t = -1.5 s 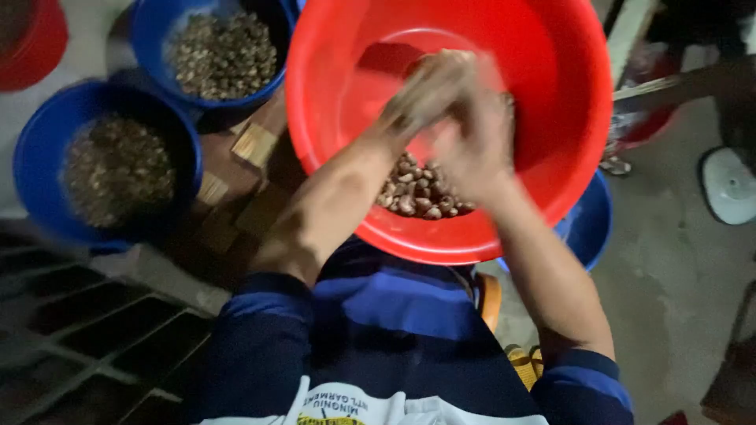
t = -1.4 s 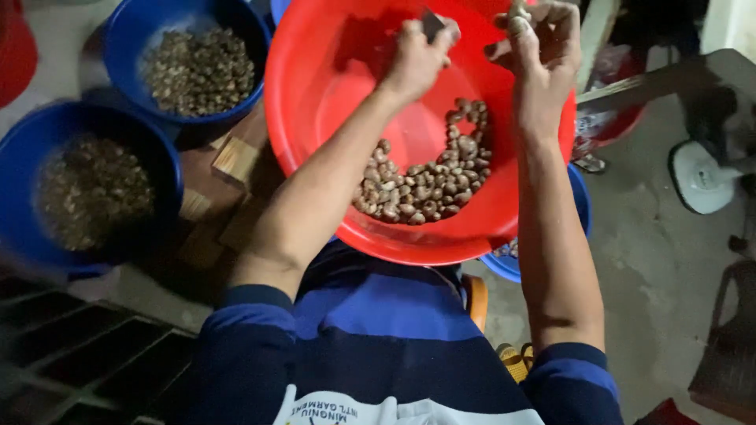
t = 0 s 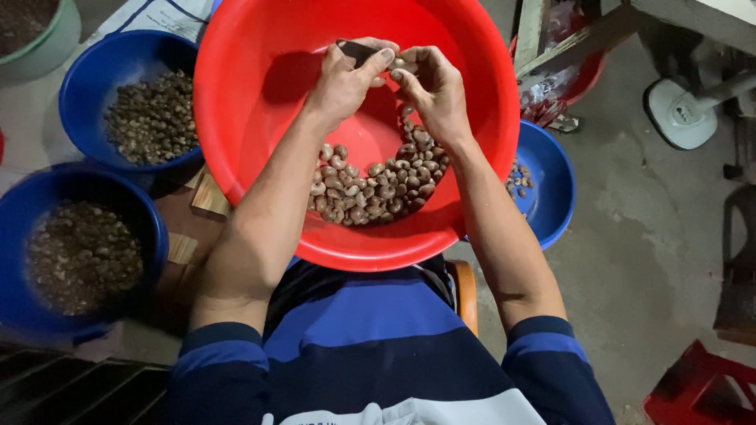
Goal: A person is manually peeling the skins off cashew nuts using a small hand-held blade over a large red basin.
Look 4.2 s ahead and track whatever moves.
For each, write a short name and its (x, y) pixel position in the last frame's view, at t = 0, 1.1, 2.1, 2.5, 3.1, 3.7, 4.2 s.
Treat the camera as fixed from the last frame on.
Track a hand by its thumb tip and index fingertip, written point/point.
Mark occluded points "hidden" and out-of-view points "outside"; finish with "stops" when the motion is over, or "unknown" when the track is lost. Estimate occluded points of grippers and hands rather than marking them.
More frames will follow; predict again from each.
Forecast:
small dark peeling blade: (357, 51) (354, 51) (348, 35) (354, 37) (358, 42) (353, 45) (367, 59)
cashew nut: (398, 64) (403, 60) (449, 40) hidden hidden hidden hidden
left hand: (392, 52)/(401, 50) (392, 50)/(405, 47) (375, 35)/(382, 34) (379, 38)/(387, 41) (383, 48)/(387, 54) (374, 43)/(380, 43) (382, 60)/(383, 58)
right hand: (395, 71)/(400, 61) (403, 64)/(391, 67) (445, 56)/(448, 45) (539, 68)/(546, 55) (527, 157)/(525, 164) (391, 106)/(399, 78) (401, 116)/(398, 101)

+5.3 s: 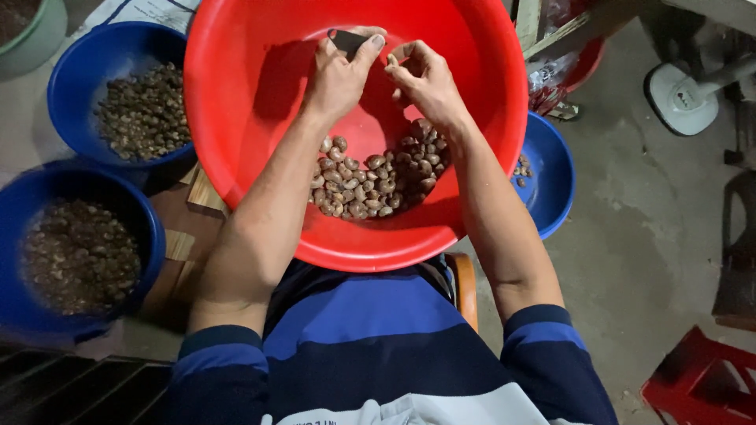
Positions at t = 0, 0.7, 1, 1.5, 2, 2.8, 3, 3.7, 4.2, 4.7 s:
left hand: (377, 42)/(382, 39) (383, 47)/(388, 54) (383, 48)/(389, 53) (383, 50)/(390, 55) (383, 49)/(389, 50) (383, 48)/(389, 49) (383, 47)/(389, 50) (376, 41)/(379, 39) (377, 38)/(381, 35) (378, 38)/(386, 35)
right hand: (388, 66)/(392, 66) (384, 59)/(386, 54) (385, 59)/(383, 52) (385, 59)/(379, 53) (392, 59)/(379, 58) (389, 59)/(381, 48) (389, 58)/(378, 51) (383, 58)/(380, 64) stops

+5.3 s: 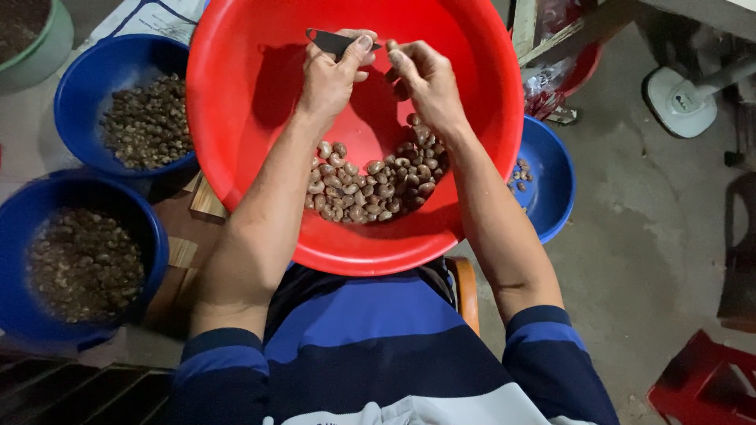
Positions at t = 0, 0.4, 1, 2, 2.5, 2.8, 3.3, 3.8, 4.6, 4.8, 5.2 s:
small dark peeling blade: (334, 44) (331, 30) (355, 24) (344, 39) (361, 54) (352, 50) (343, 53) (342, 53) (343, 59) stops
cashew nut: (391, 46) (494, 10) hidden hidden hidden hidden hidden hidden hidden hidden hidden
cashew nut: hidden hidden hidden hidden hidden (391, 83) (384, 54) (382, 65) (382, 66) stops
left hand: (368, 38)/(375, 36) (365, 27)/(373, 25) (385, 28)/(392, 31) (370, 37)/(378, 42) (384, 57)/(389, 64) (380, 48)/(385, 45) (375, 47)/(382, 43) (373, 50)/(379, 50) (373, 58)/(378, 55) stops
right hand: (393, 54)/(387, 57) (497, 20)/(491, 13) (520, 167)/(519, 171) (418, 123)/(421, 106) (413, 130)/(412, 119) (388, 80)/(396, 94) (383, 59)/(375, 53) (376, 73)/(386, 63) (378, 70)/(384, 62) (373, 75)/(379, 65) (371, 78)/(377, 66)

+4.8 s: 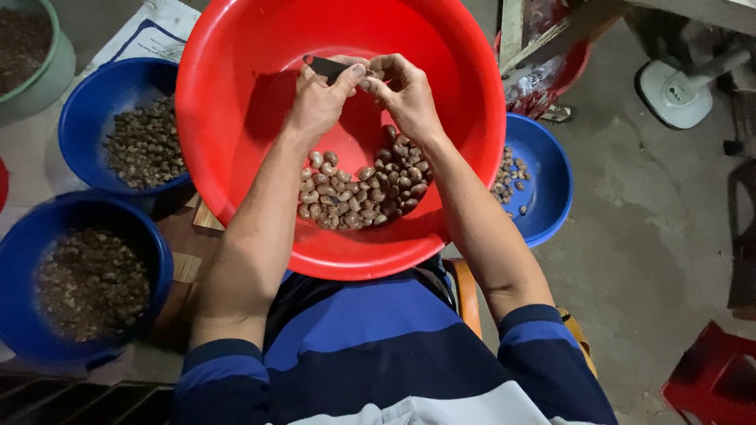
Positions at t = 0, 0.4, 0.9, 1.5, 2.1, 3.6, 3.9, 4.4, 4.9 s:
small dark peeling blade: (331, 68) (330, 69) (322, 63) (321, 62) (321, 61) (333, 53) (331, 67) (341, 74) (335, 71)
left hand: (361, 67)/(366, 63) (357, 67)/(363, 63) (355, 59)/(358, 59) (356, 56)/(362, 52) (357, 56)/(362, 53) (361, 50)/(367, 51) (360, 69)/(362, 64) (363, 80)/(367, 73) (362, 68)/(366, 64)
right hand: (360, 80)/(367, 71) (359, 84)/(363, 72) (359, 79)/(364, 68) (368, 68)/(360, 73) (373, 70)/(363, 65) (441, 89)/(438, 74) (369, 119)/(371, 115) (386, 135)/(392, 119) (369, 84)/(369, 81)

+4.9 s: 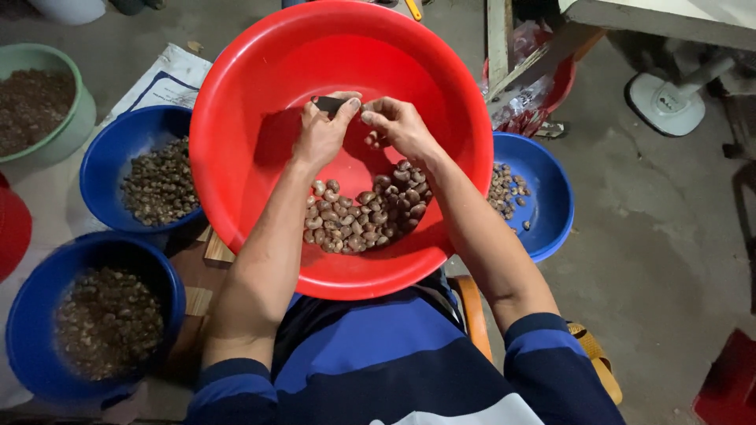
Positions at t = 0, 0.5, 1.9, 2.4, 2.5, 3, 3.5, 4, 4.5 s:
small dark peeling blade: (331, 105) (322, 98) (318, 96) (321, 97) (323, 99) (324, 99) (317, 96) stops
cashew nut: (366, 110) (364, 97) (365, 99) (366, 102) (367, 102) (368, 101) (365, 95) stops
left hand: (355, 101)/(359, 97) (356, 90)/(362, 86) (353, 89)/(360, 86) (355, 92)/(361, 87) (356, 94)/(362, 88) (354, 92)/(361, 87) (352, 90)/(360, 83) (355, 90)/(360, 83) (347, 88)/(354, 83)
right hand: (363, 115)/(364, 112) (367, 98)/(359, 92) (354, 110)/(379, 100) (355, 111)/(382, 104) (356, 109)/(380, 104) (355, 109)/(379, 117) (367, 98)/(364, 110) (369, 100)/(360, 105) (362, 104)/(362, 88)

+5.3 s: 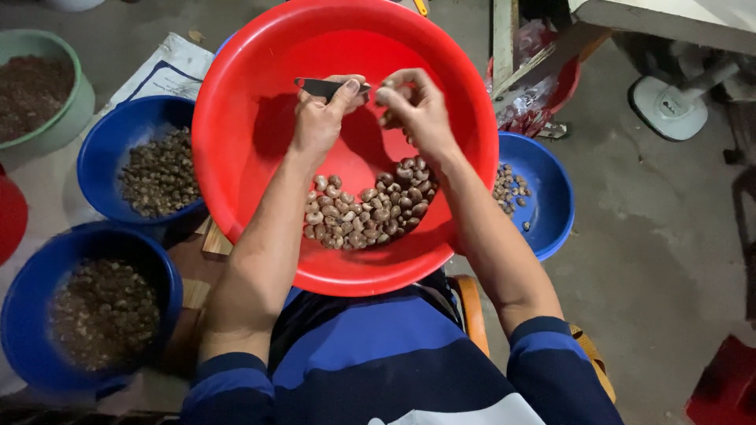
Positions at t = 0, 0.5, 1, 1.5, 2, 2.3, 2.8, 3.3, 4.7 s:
small dark peeling blade: (324, 89) (336, 93) (342, 89) (340, 96) (336, 100) (338, 102) (336, 101) stops
left hand: (356, 83)/(362, 79) (355, 81)/(361, 69) (361, 91)/(369, 96) (360, 95)/(363, 96) (366, 97)/(369, 94) (370, 98)/(373, 96) (369, 98)/(371, 94) (359, 93)/(364, 87) (370, 89)/(371, 87)
right hand: (383, 91)/(388, 82) (511, 139)/(517, 137) (420, 101)/(418, 84) (389, 132)/(388, 119) (366, 114)/(368, 97) (370, 115)/(373, 99) (373, 114)/(373, 95) (369, 108)/(372, 99) (376, 108)/(376, 94)

